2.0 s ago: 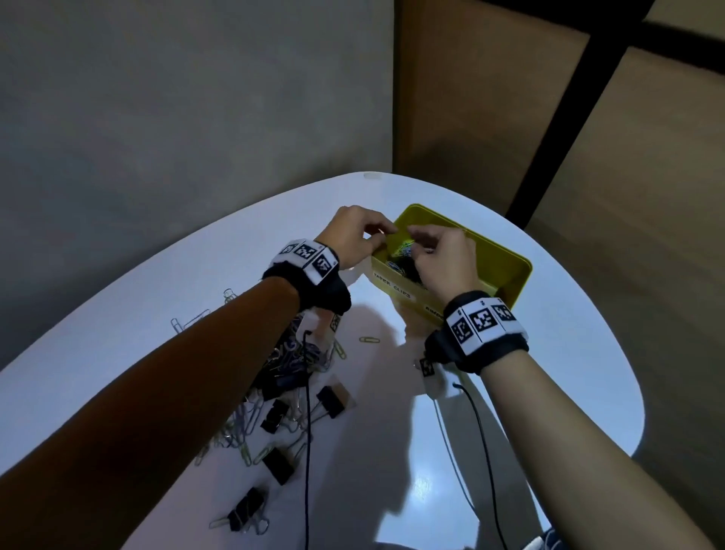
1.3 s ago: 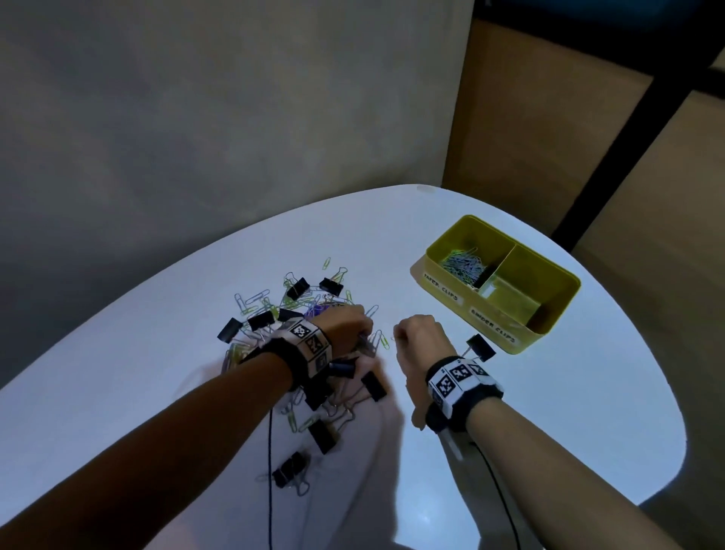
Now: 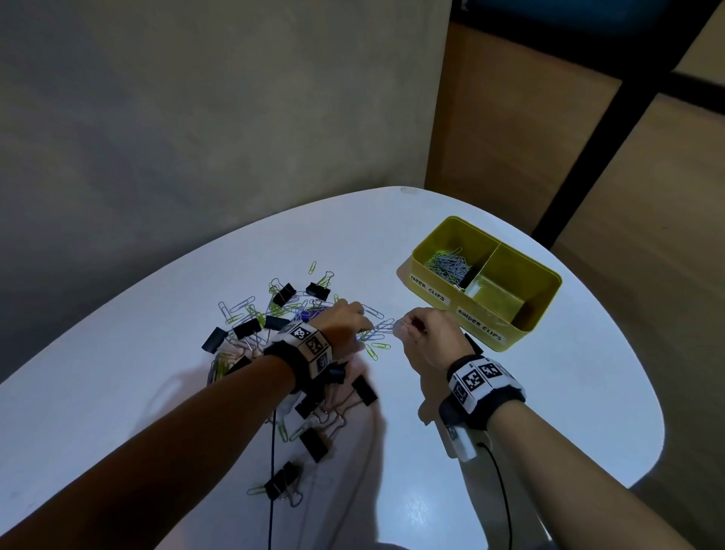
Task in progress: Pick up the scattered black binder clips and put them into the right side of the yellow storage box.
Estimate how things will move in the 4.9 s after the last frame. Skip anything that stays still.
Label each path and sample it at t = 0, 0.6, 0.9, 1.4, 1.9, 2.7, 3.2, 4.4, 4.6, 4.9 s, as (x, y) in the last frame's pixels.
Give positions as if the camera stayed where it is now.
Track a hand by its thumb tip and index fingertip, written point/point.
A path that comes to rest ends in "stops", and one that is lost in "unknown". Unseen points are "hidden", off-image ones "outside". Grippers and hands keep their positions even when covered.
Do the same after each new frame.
bunch of paper clips: (392, 327) (403, 307) (425, 269) (457, 239) hidden hidden hidden hidden hidden hidden
left hand: (357, 346)/(364, 332) (347, 325)/(353, 330) (354, 296)/(365, 297) (450, 236)/(447, 231) (389, 321)/(395, 326) (351, 342)/(364, 340) (367, 307)/(375, 312) (329, 345)/(330, 337) (335, 345)/(333, 344) (345, 349)/(343, 347)
right hand: (410, 324)/(408, 330) (416, 304)/(414, 305) (431, 272)/(429, 268) (460, 232)/(464, 235) (430, 303)/(425, 306) (397, 343)/(408, 340) (380, 350)/(390, 356) (389, 337)/(382, 334) (390, 341)/(382, 335) (396, 349)/(389, 348)

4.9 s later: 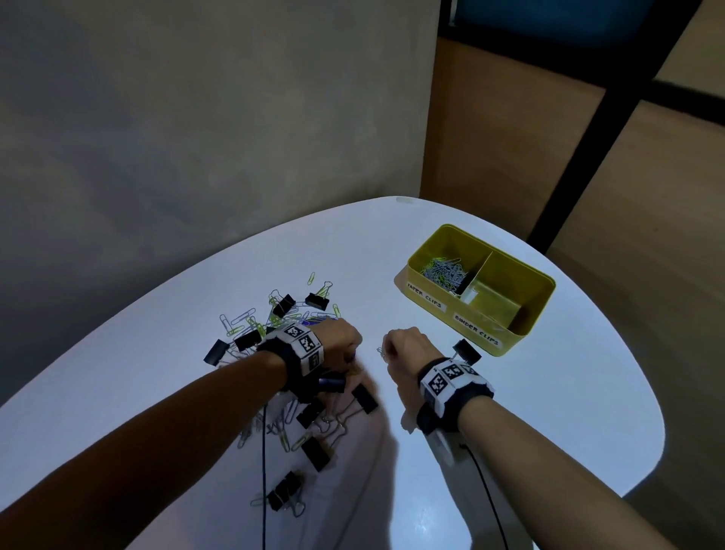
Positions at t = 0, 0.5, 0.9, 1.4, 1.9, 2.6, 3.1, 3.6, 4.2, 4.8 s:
black binder clip: (365, 398) (365, 398) (365, 398) (361, 394) (381, 386) (384, 374) (417, 382) stops
black binder clip: (310, 413) (310, 413) (310, 413) (310, 413) (330, 398) (358, 382) (393, 376) stops
black binder clip: (316, 454) (316, 454) (316, 454) (316, 454) (316, 454) (316, 454) (316, 454) (316, 454) (316, 454) (337, 424)
black binder clip: hidden hidden hidden hidden hidden (296, 377) (265, 391) (242, 410) (244, 405) (279, 346)
few paper clips: (381, 350) (451, 243) hidden hidden hidden hidden hidden hidden hidden hidden
left hand: (344, 357)/(341, 356) (417, 255)/(419, 247) (428, 254)/(425, 248) (333, 404)/(339, 381) (322, 404)/(342, 373) (306, 383)/(312, 354) (264, 400)/(271, 381) (239, 412)/(246, 399) (244, 420)/(239, 415) (281, 349)/(281, 341)
right hand: (394, 356)/(387, 356) (452, 244)/(454, 245) (450, 255)/(446, 253) (363, 409)/(355, 389) (367, 405)/(373, 379) (370, 374)/(358, 358) (319, 383)/(305, 359) (315, 402)/(305, 382) (290, 428)/(290, 413) (323, 431)/(326, 412)

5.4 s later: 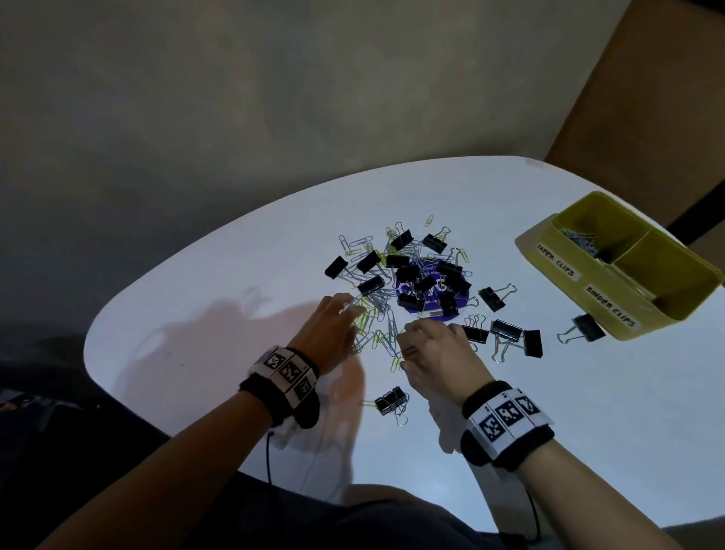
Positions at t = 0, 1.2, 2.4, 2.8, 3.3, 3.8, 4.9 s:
bunch of silver paper clips: hidden hidden (376, 336) (373, 326) (385, 287) (548, 198) hidden
bunch of silver paper clips: hidden hidden (389, 335) (402, 333) (433, 295) (596, 195) hidden
left hand: (351, 331)/(360, 316) (407, 390)/(428, 369) (378, 347)/(380, 330) (366, 333)/(376, 332) (385, 298)/(388, 283) (535, 205)/(542, 194) (463, 312)/(461, 312)
right hand: (405, 359)/(397, 338) (489, 342)/(489, 343) (382, 360)/(394, 343) (421, 347)/(414, 355) (441, 301)/(435, 289) (601, 217)/(602, 199) (499, 292)/(489, 288)

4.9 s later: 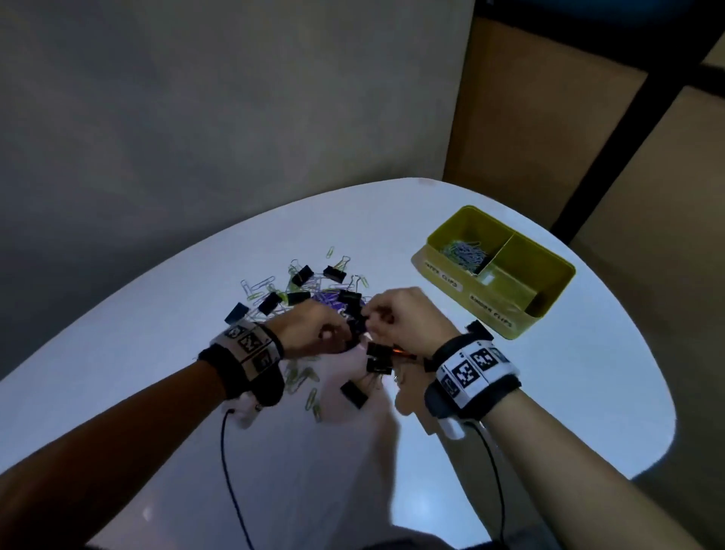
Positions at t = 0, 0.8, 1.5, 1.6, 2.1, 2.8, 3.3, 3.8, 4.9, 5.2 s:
bunch of green paper clips: (299, 376) (292, 376) (299, 366) (299, 367) (303, 364) (394, 292) (485, 233) hidden hidden hidden
left hand: (346, 344)/(346, 342) (270, 366)/(294, 357) (285, 364)/(297, 363) (287, 359)/(295, 360) (284, 353)/(297, 356) (325, 322)/(324, 322) (473, 232)/(475, 229) (450, 235)/(458, 231) (262, 360)/(257, 356) (257, 302)/(269, 294)
right hand: (373, 319)/(366, 316) (304, 400)/(313, 364) (323, 375)/(318, 377) (323, 376)/(316, 376) (326, 368)/(319, 371) (387, 305)/(391, 305) (475, 244)/(491, 237) (473, 240)/(471, 236) (331, 337)/(331, 329) (339, 324)/(337, 323)

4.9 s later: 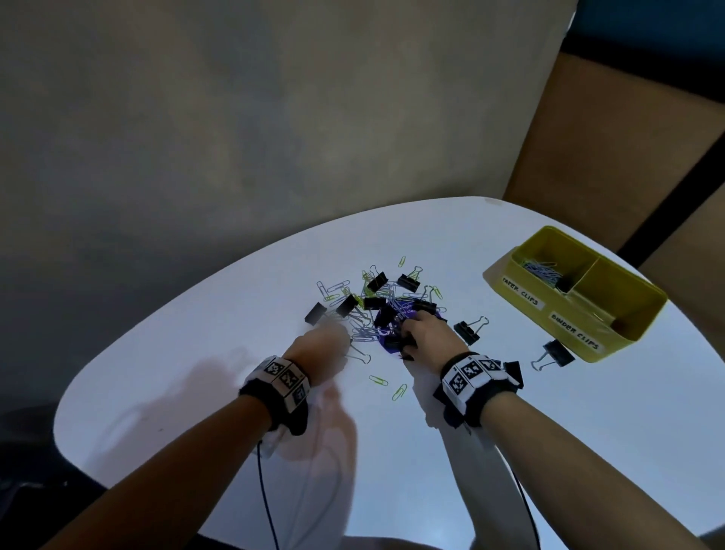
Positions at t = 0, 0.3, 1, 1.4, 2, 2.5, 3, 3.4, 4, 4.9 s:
black binder clip: (316, 313) (316, 313) (316, 313) (316, 313) (321, 317) (404, 314) hidden hidden hidden hidden
black binder clip: (347, 305) (347, 307) (345, 300) (391, 337) hidden hidden hidden hidden hidden hidden
left hand: (343, 360)/(340, 356) (342, 303)/(352, 296) (345, 301)/(351, 300) (390, 367)/(395, 365) (324, 326)/(330, 310) (408, 324)/(410, 306) (354, 302)/(357, 282) (355, 351)/(367, 323) (372, 383)/(366, 352) (359, 364)/(355, 367)
right hand: (410, 344)/(408, 336) (421, 331)/(416, 331) (374, 345)/(374, 310) (414, 330)/(407, 304) (413, 351)/(402, 328) (420, 358)/(415, 322) (425, 340)/(431, 333) (401, 380)/(397, 389) (382, 371)/(387, 356) (401, 362)/(402, 370)

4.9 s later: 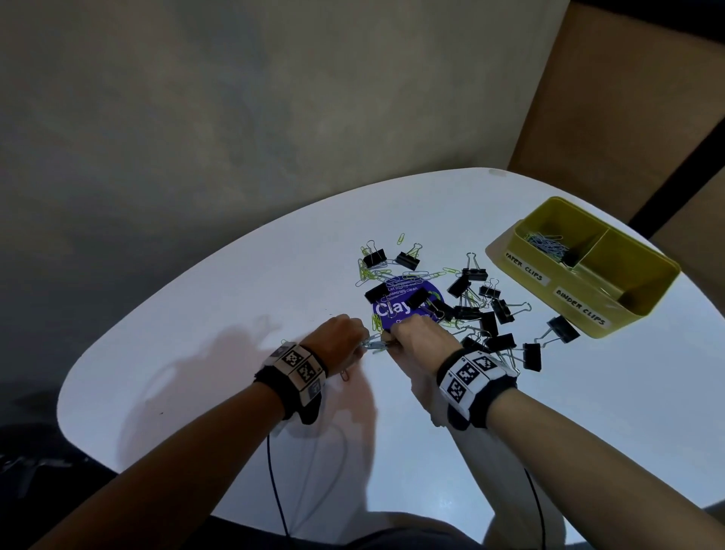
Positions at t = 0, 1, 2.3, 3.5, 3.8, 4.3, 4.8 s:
bunch of paper clips: (365, 344) (478, 222) hidden hidden hidden hidden hidden
bunch of paper clips: (381, 339) (526, 240) hidden hidden hidden hidden hidden
left hand: (357, 345)/(354, 348) (473, 234)/(473, 228) (321, 327)/(335, 319) (338, 372)/(349, 370) (349, 367)/(351, 362) (345, 371)/(352, 367) (369, 351)/(376, 348)
right hand: (400, 342)/(402, 350) (532, 248)/(531, 243) (414, 379)/(404, 366) (398, 358)/(392, 367) (382, 362)/(383, 357) (404, 370)/(395, 364) (403, 368)/(394, 365)

